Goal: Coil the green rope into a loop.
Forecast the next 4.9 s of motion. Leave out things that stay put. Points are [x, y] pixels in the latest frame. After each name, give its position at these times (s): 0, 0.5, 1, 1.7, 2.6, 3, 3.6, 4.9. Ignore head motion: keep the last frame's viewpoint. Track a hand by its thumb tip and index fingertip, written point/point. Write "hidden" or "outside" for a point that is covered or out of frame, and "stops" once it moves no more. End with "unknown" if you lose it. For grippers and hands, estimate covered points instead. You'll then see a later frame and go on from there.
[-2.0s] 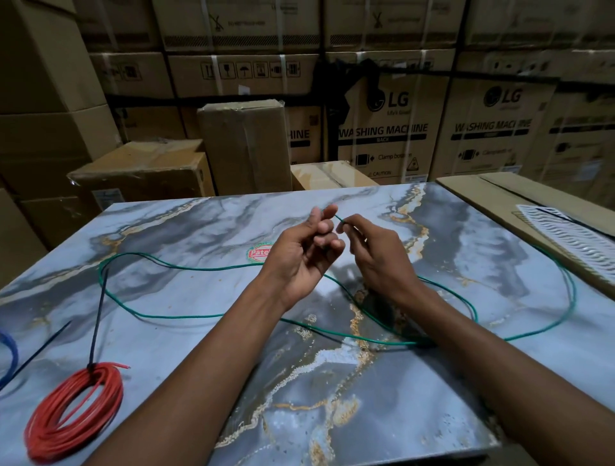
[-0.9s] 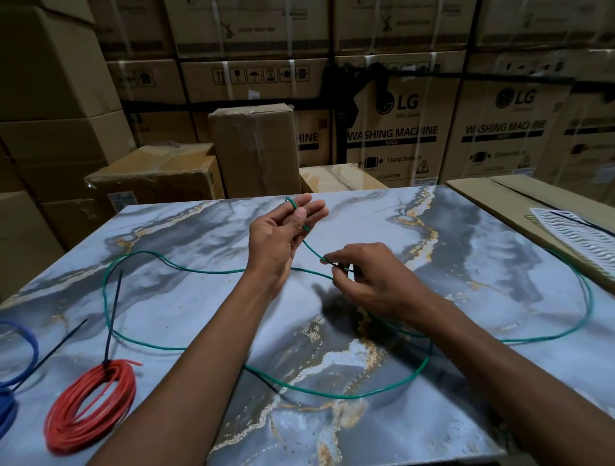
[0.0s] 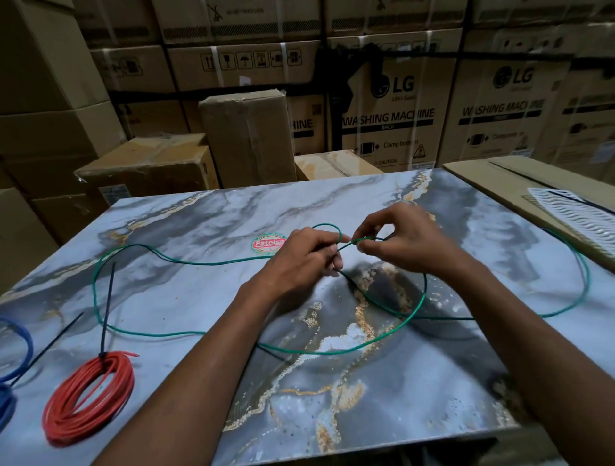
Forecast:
green rope: [342, 244] [344, 222] [337, 229] [348, 235] [310, 209] [310, 237] [324, 232] [337, 230]
left hand: [331, 245]/[349, 242] [337, 234]/[337, 243] [311, 208]/[309, 208] [334, 221]/[343, 223] [252, 197]/[247, 183] [273, 196]/[276, 184] [320, 220]/[337, 230] [313, 212]/[311, 211]
right hand: [361, 242]/[353, 241] [390, 204]/[383, 200] [439, 183]/[445, 222] [362, 186]/[362, 192] [337, 234]/[325, 205] [346, 244]/[328, 236] [341, 222]/[333, 212] [359, 204]/[349, 207]

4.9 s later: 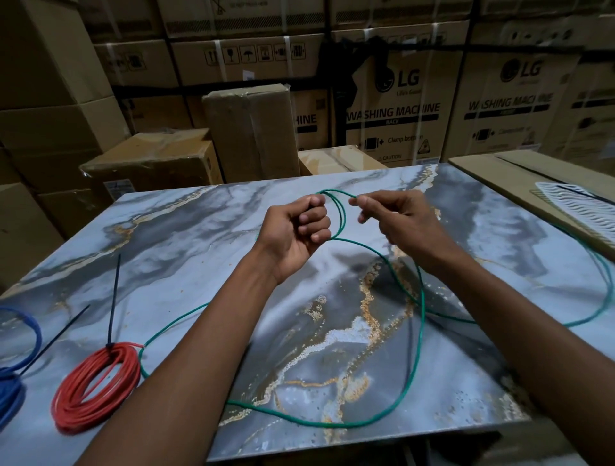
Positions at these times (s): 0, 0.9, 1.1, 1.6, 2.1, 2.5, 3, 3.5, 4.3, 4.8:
green rope: [342, 223] [300, 230] [318, 230] [345, 230] [343, 232] [336, 220] [306, 218] [292, 222] [345, 230] [340, 231]
left hand: [318, 205]/[316, 204] [283, 195]/[299, 192] [314, 206]/[331, 212] [319, 211]/[318, 216] [318, 210]/[323, 215] [307, 199]/[317, 208] [280, 208]/[282, 207] [278, 194]/[294, 198] [323, 208]/[329, 218] [314, 207]/[314, 215]
right hand: [365, 198]/[354, 200] [319, 253]/[311, 246] [330, 227]/[325, 214] [352, 201]/[343, 190] [347, 214]/[332, 211] [342, 208]/[334, 198] [376, 214]/[364, 210] [328, 250]/[314, 249] [349, 200]/[344, 191] [343, 209]/[338, 233]

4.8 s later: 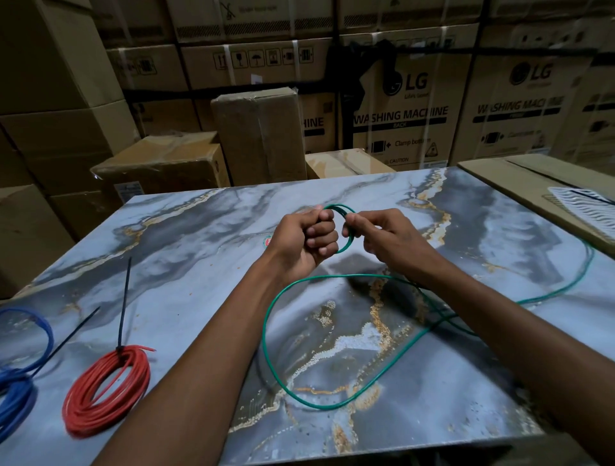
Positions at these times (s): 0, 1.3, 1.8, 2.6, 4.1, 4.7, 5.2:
green rope: [350, 235] [313, 227] [344, 229] [343, 225] [341, 233] [332, 230] [334, 233]
left hand: [323, 212]/[323, 220] [306, 199]/[322, 209] [338, 217]/[338, 240] [333, 203]/[333, 228] [318, 213]/[314, 220] [324, 205]/[319, 234] [340, 213]/[329, 228]
right hand: [352, 214]/[347, 238] [334, 253]/[321, 248] [352, 234]/[350, 210] [383, 227]/[377, 233] [350, 231]/[339, 226] [369, 185]/[351, 219] [367, 185]/[352, 220]

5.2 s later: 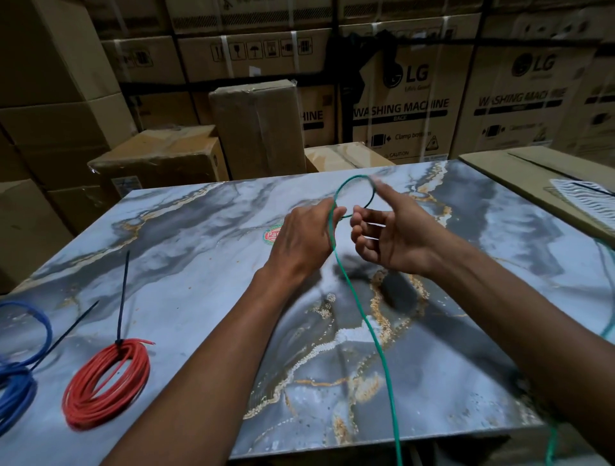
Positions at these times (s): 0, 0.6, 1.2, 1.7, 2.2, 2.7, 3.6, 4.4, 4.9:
green rope: [333, 226] [327, 217] [316, 221] [338, 228] [283, 216] [320, 213] [341, 230] [300, 214] [268, 212]
left hand: [340, 205]/[329, 220] [322, 200]/[315, 222] [301, 192]/[304, 221] [313, 204]/[314, 217] [255, 210]/[261, 211] [310, 197]/[321, 216] [315, 199]/[316, 215] [275, 203]/[274, 205] [239, 207]/[242, 203]
right hand: [367, 176]/[352, 212] [360, 217]/[346, 223] [364, 219]/[353, 226] [380, 199]/[383, 197] [369, 227]/[353, 219] [326, 245]/[311, 238] [347, 211]/[338, 230] [390, 205]/[385, 196] [398, 203]/[389, 190]

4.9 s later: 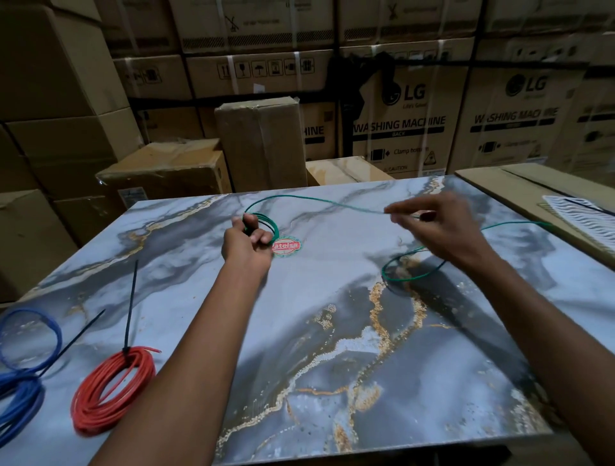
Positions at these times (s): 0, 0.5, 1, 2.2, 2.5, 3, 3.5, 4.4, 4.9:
green rope: [271, 225] [298, 210] [347, 236] [337, 243] [351, 246] [343, 241] [346, 233] [279, 220] [326, 228]
left hand: [243, 219]/[246, 216] [282, 195]/[295, 219] [323, 211]/[321, 226] [332, 215]/[340, 240] [336, 216]/[341, 243] [319, 210]/[321, 231] [321, 209]/[324, 228] [249, 211]/[255, 214] [313, 207]/[323, 226]
right hand: [396, 217]/[388, 205] [357, 227]/[340, 222] [368, 217]/[364, 216] [344, 228]/[344, 220] [356, 217]/[359, 211] [352, 223]/[338, 223] [346, 239]/[341, 225] [370, 238]/[360, 230] [326, 255]/[320, 246]

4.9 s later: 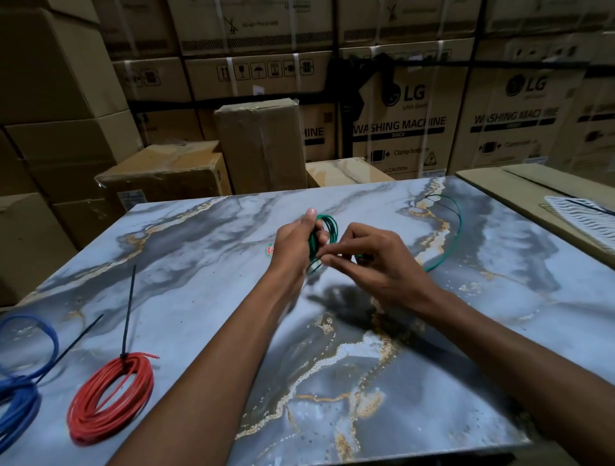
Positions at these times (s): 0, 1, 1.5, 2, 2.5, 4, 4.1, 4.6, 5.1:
green rope: [327, 231] [367, 250] [349, 242] [351, 240] [302, 229] [349, 246] [347, 245] [327, 238] [295, 232]
left hand: [313, 209]/[324, 229] [345, 218]/[350, 242] [322, 213]/[326, 232] [323, 212]/[326, 231] [271, 212]/[277, 220] [323, 215]/[323, 235] [320, 215]/[321, 232] [301, 214]/[302, 228] [265, 217]/[272, 225]
right hand: [327, 258]/[320, 249] [372, 207]/[371, 205] [355, 225]/[344, 236] [364, 222]/[357, 222] [388, 222]/[383, 214] [353, 222]/[344, 243] [349, 226]/[341, 240] [362, 225]/[357, 223] [366, 252]/[350, 240]

